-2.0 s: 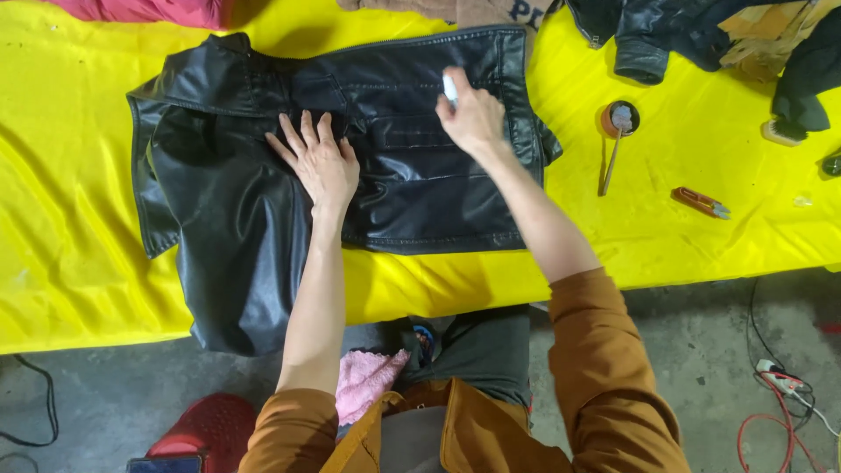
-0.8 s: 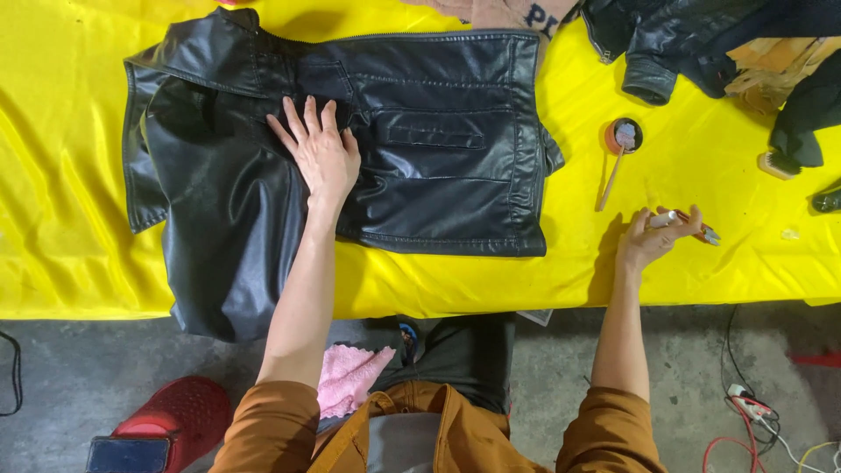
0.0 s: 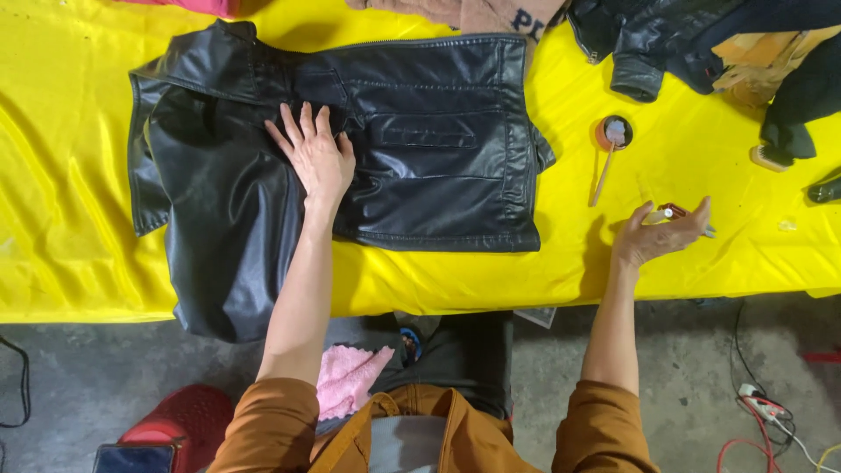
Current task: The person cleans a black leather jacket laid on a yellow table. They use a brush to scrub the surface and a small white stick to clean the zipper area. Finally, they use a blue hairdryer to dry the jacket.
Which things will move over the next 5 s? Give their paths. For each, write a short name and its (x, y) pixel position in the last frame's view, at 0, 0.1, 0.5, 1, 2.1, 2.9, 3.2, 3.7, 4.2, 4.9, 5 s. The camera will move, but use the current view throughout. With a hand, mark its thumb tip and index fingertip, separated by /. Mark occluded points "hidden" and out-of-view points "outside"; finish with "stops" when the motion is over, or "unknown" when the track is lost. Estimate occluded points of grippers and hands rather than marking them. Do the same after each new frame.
black leather jacket: (328, 151) (328, 151) (328, 151) (342, 155) (347, 144) (358, 159) (357, 157) (341, 154) stops
left hand: (339, 137)/(326, 110) (344, 139)/(322, 110) (347, 143)/(322, 113) (362, 83)/(351, 60) (371, 45)/(362, 37) (337, 28)/(321, 9) (345, 14)/outside (353, 75)/(332, 51) (387, 160)/(354, 108) (370, 181)/(361, 134) (358, 216)/(352, 202)
right hand: (657, 196)/(704, 197) (659, 188)/(704, 191) (457, 127)/(481, 97) (455, 135)/(480, 109) (495, 115)/(515, 103) (465, 124)/(465, 133) (455, 131)/(460, 128) (534, 177)/(541, 166) (452, 141)/(481, 106) (462, 157)/(479, 128) (437, 208)/(436, 198)

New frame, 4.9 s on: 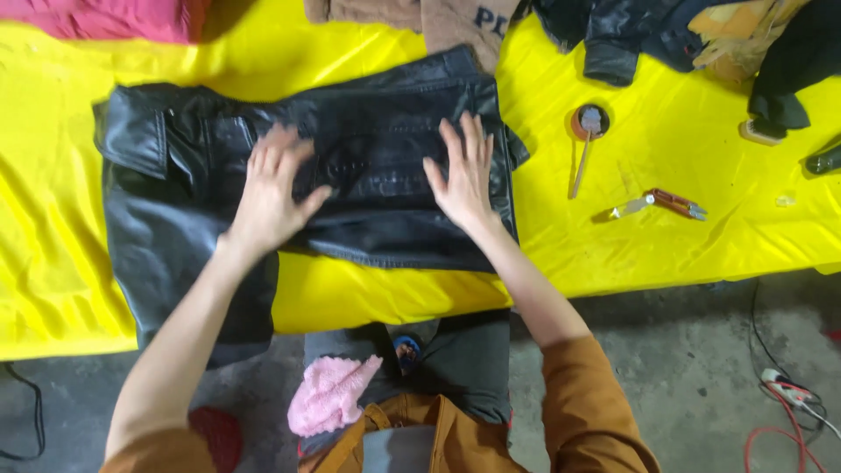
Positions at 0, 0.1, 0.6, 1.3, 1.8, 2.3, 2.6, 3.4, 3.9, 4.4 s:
wooden-handled brush with lilac pad: (585, 152) (585, 152) (585, 152) (585, 152) (585, 152) (585, 149) (594, 139) (361, 144) (404, 139) (351, 163)
left hand: (329, 199)/(313, 154) (321, 235)/(313, 222) (296, 248)/(293, 240) (358, 175)/(326, 137) (353, 163)/(313, 127) (352, 161)/(325, 130) (351, 165)/(323, 132) (350, 169)/(305, 130) stops
right hand: (423, 166)/(435, 134) (400, 220)/(398, 209) (382, 257)/(375, 247) (405, 165)/(439, 122) (500, 153)/(496, 137) (575, 173)/(592, 180) (588, 165)/(595, 165) (382, 167)/(377, 152) (417, 168)/(415, 143) (364, 188)/(356, 166)

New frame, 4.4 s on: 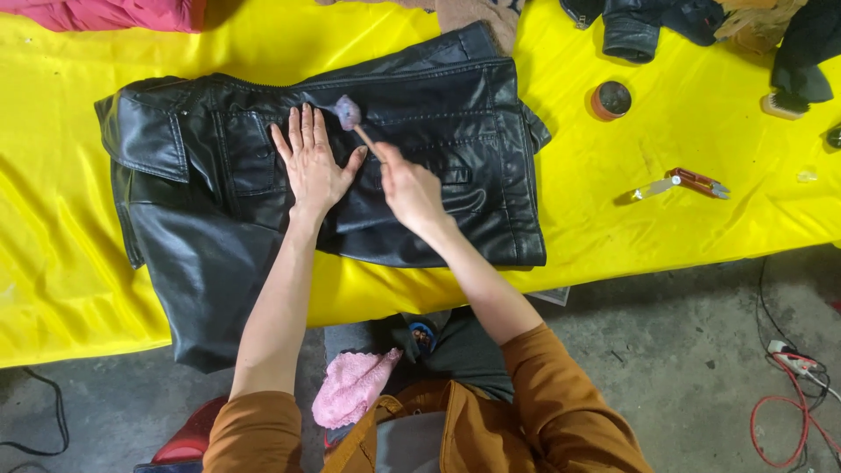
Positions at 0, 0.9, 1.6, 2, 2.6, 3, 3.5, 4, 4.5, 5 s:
wooden-handled brush with lilac pad: (371, 143) (455, 121) (468, 112) (486, 121) (489, 124) (451, 115) (427, 115) (440, 127) (429, 139) (427, 139)
right hand: (384, 168)/(374, 146) (457, 148)/(457, 125) (472, 139)/(470, 121) (490, 149)/(490, 129) (497, 153)/(495, 132) (458, 140)/(453, 120) (439, 138)/(431, 120) (446, 153)/(442, 131) (442, 166)/(433, 144) (436, 166)/(427, 142)

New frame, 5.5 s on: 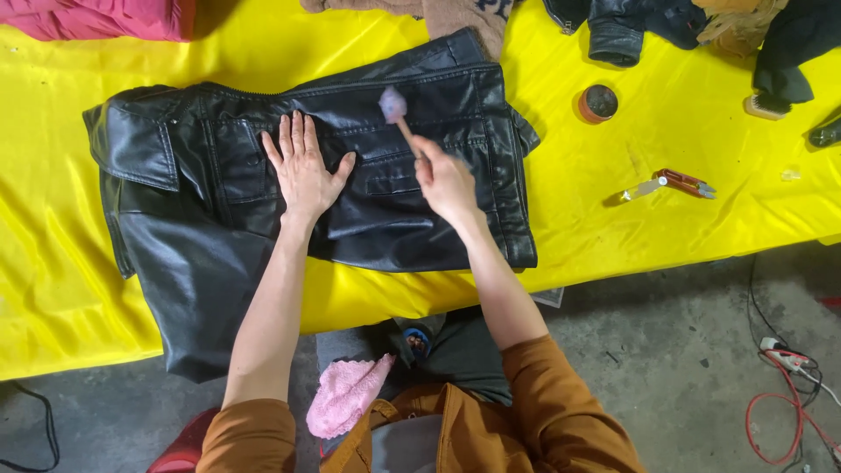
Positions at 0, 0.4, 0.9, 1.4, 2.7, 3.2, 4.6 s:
wooden-handled brush with lilac pad: (407, 135) (393, 129) (405, 143) (431, 145) (420, 123) (433, 139) (399, 146)
right hand: (418, 163)/(412, 140) (403, 151)/(396, 132) (417, 170)/(406, 151) (442, 174)/(432, 155) (428, 146)/(419, 127) (442, 169)/(433, 147) (412, 174)/(402, 150)

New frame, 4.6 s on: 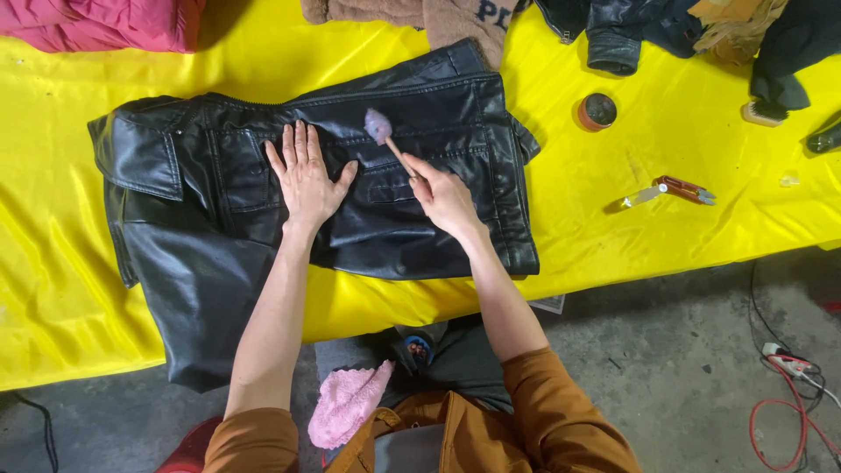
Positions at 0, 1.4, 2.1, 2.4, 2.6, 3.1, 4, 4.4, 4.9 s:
wooden-handled brush with lilac pad: (398, 154) (469, 128) (439, 144) (392, 148) (421, 128) (388, 134) (394, 143) (475, 137) (410, 157)
right hand: (412, 182)/(401, 158) (471, 151)/(472, 131) (450, 172)/(440, 149) (402, 174)/(396, 151) (428, 151)/(423, 129) (397, 161)/(392, 141) (405, 170)/(393, 142) (479, 161)/(474, 135) (426, 180)/(413, 162)

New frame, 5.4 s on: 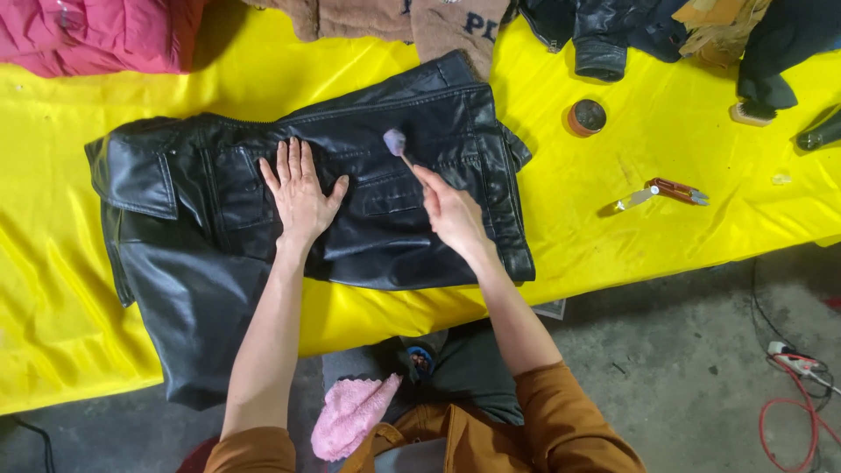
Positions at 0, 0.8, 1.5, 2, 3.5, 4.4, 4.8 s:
wooden-handled brush with lilac pad: (414, 169) (475, 132) (458, 145) (355, 160) (452, 156) (421, 137) (451, 152)
right hand: (429, 191)/(412, 173) (485, 149)/(481, 131) (468, 166)/(464, 150) (368, 178)/(358, 161) (466, 179)/(458, 158) (430, 157)/(423, 140) (455, 175)/(453, 158)

